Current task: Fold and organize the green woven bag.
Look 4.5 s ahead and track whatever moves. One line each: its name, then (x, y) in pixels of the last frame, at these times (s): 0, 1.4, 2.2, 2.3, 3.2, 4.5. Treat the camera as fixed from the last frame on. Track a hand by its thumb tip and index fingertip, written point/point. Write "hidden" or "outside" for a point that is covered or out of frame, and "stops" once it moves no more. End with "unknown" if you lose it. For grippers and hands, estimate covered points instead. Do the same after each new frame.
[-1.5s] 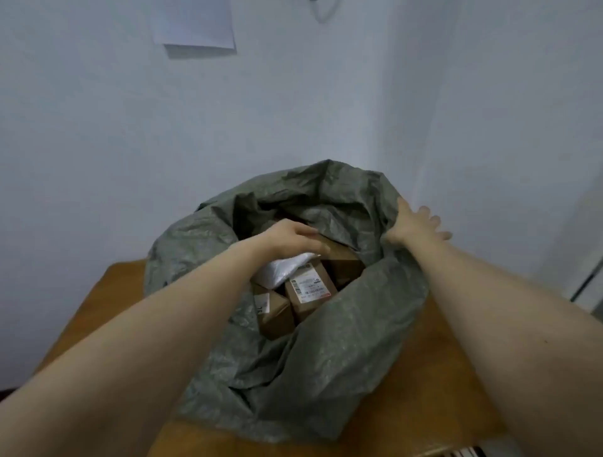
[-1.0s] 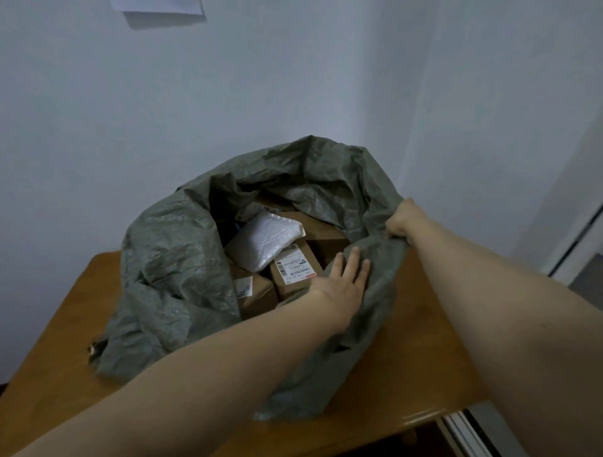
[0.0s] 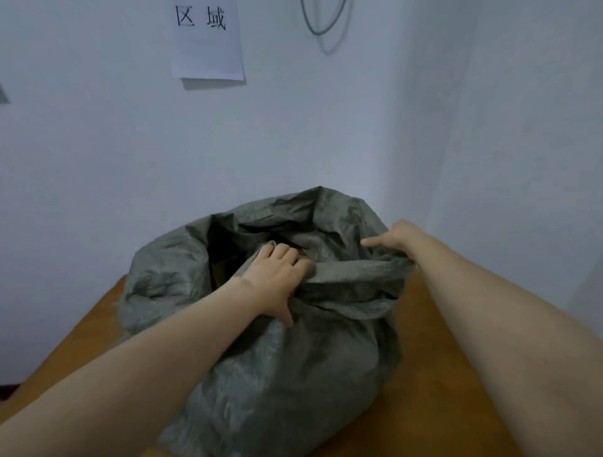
green woven bag: (278, 325) (279, 284) (307, 276) (305, 255) (292, 286) (315, 278)
left hand: (295, 318)/(310, 259) (297, 259)/(302, 185) (318, 187)/(312, 188) (314, 142)/(305, 147) (292, 263)/(281, 191) (320, 204)/(320, 200)
right hand: (358, 240)/(391, 236) (357, 193)/(342, 183) (407, 212)/(392, 209) (402, 172)/(381, 162) (347, 204)/(348, 194) (339, 174)/(338, 164)

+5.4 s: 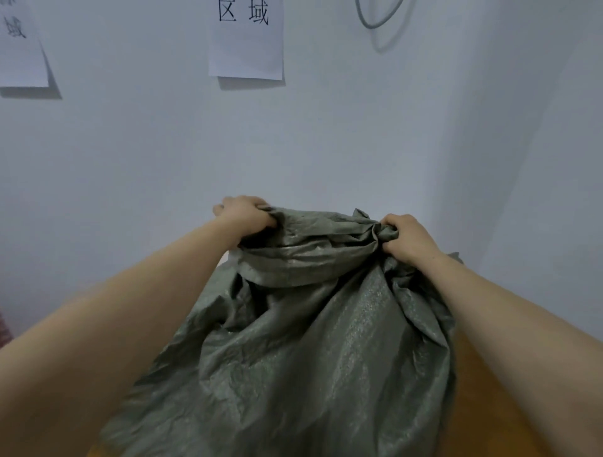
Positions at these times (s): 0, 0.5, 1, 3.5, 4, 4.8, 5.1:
green woven bag: (311, 339) (334, 358) (328, 364) (321, 219) (336, 271) (303, 301) (303, 301)
left hand: (277, 218)/(273, 214) (340, 215)/(323, 246) (321, 258)/(296, 238) (315, 67)/(321, 67) (384, 226)/(356, 196) (336, 375)/(338, 281) (322, 308)/(324, 290)
right hand: (383, 247)/(374, 232) (366, 266)/(361, 223) (366, 296)/(350, 257) (423, 210)/(430, 200) (396, 245)/(399, 240) (353, 263)/(370, 246) (391, 273)/(372, 258)

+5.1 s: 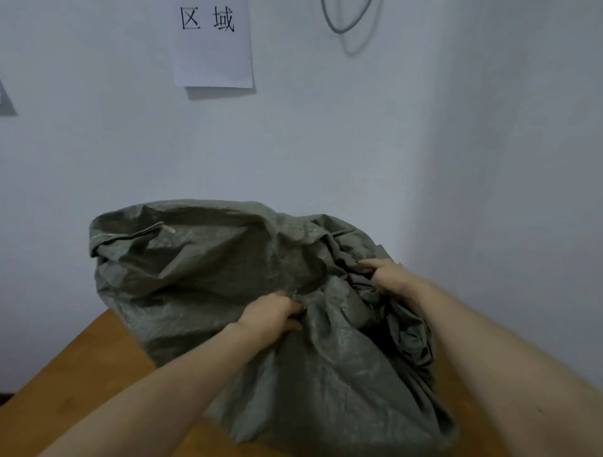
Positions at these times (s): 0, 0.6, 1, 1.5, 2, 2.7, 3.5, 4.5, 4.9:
green woven bag: (283, 320) (279, 319) (277, 300) (288, 227) (304, 268) (314, 277) (316, 305) (320, 337) (318, 330)
left hand: (303, 327)/(305, 307) (273, 274)/(276, 276) (240, 204)/(257, 169) (217, 35)/(222, 34) (305, 150)/(312, 151) (311, 171)/(322, 163) (358, 339)/(368, 272) (277, 297)/(291, 264) (269, 293)/(296, 218)
right hand: (374, 284)/(354, 268) (377, 302)/(360, 254) (384, 260)/(387, 247) (400, 205)/(399, 213) (443, 260)/(474, 251) (419, 253)/(402, 255) (395, 304)/(391, 283) (340, 334)/(350, 267) (362, 296)/(344, 295)

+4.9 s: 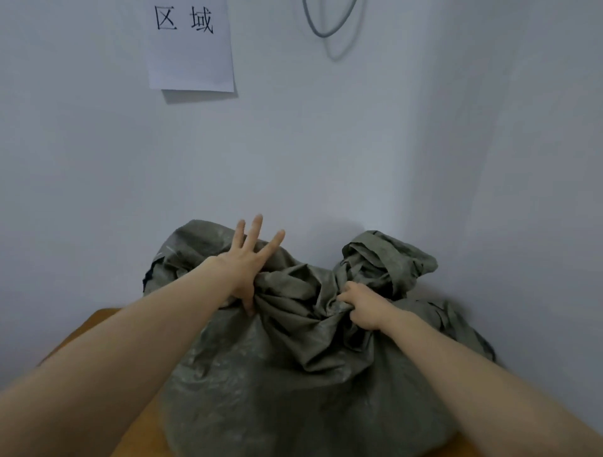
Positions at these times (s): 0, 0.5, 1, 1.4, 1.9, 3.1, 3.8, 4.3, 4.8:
green woven bag: (306, 349) (302, 342) (283, 278) (283, 276) (311, 323) (299, 316) (303, 343) (301, 363) (276, 366)
left hand: (253, 311)/(281, 230) (259, 242)/(262, 244) (246, 144)/(249, 143) (263, 135)/(266, 132) (305, 225)/(309, 223) (271, 233)/(273, 228) (277, 249)/(278, 250) (270, 254)/(285, 251) (222, 330)/(171, 258)
right hand: (352, 309)/(333, 308) (332, 282)/(340, 285) (351, 188)/(351, 185) (356, 194)/(355, 186) (373, 304)/(405, 280) (381, 235)/(378, 238) (385, 304)/(400, 296) (279, 320)/(290, 260) (303, 269)/(303, 269)

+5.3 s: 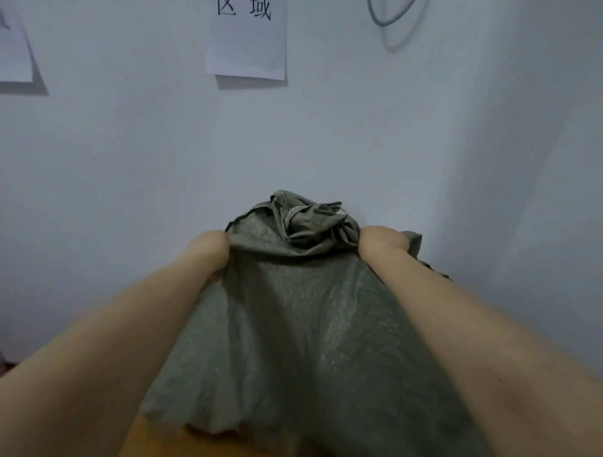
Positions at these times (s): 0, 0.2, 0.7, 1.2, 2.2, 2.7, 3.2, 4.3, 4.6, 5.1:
green woven bag: (306, 330) (308, 296) (336, 265) (333, 246) (318, 296) (334, 355) (320, 372) (303, 361) (310, 362) (306, 335)
left hand: (217, 259)/(216, 252) (211, 203)/(212, 202) (246, 113)/(253, 120) (238, 81)/(248, 78) (292, 200)/(266, 154) (328, 254)/(325, 247) (314, 277)/(292, 259) (276, 345)/(305, 279) (259, 352)/(279, 286) (256, 245)/(257, 241)
right hand: (370, 243)/(368, 243) (366, 208)/(368, 208) (410, 157)/(403, 152) (421, 134)/(425, 119) (376, 203)/(371, 192) (361, 261)/(375, 219) (351, 326)/(351, 325) (340, 291)/(328, 292) (354, 379)/(348, 309) (373, 258)/(367, 257)

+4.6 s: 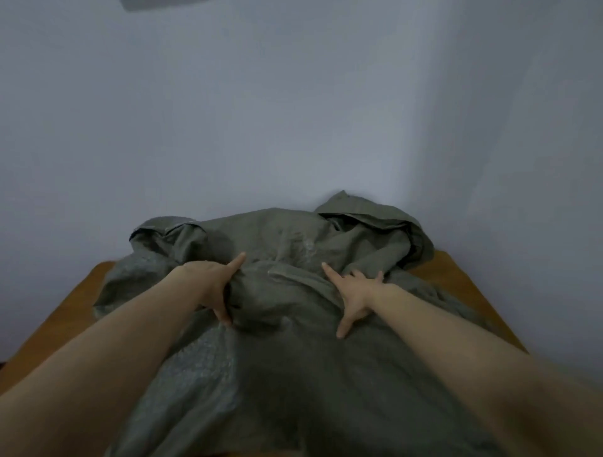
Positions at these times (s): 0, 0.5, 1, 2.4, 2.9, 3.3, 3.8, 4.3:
green woven bag: (287, 325) (277, 301) (253, 204) (382, 280) (323, 296) (309, 275) (316, 250) (319, 185)
left hand: (229, 325)/(244, 251) (203, 211)/(206, 206) outside (369, 163)/(375, 162) (318, 177)/(303, 101) (209, 296)/(169, 269) (155, 149)/(146, 143) outside
right hand: (334, 334)/(323, 264) (342, 206)/(335, 207) (381, 2)/outside (430, 221)/(451, 152) (322, 179)/(311, 142) (379, 154)/(371, 159) (391, 142)/(382, 135) (416, 69)/(423, 51)

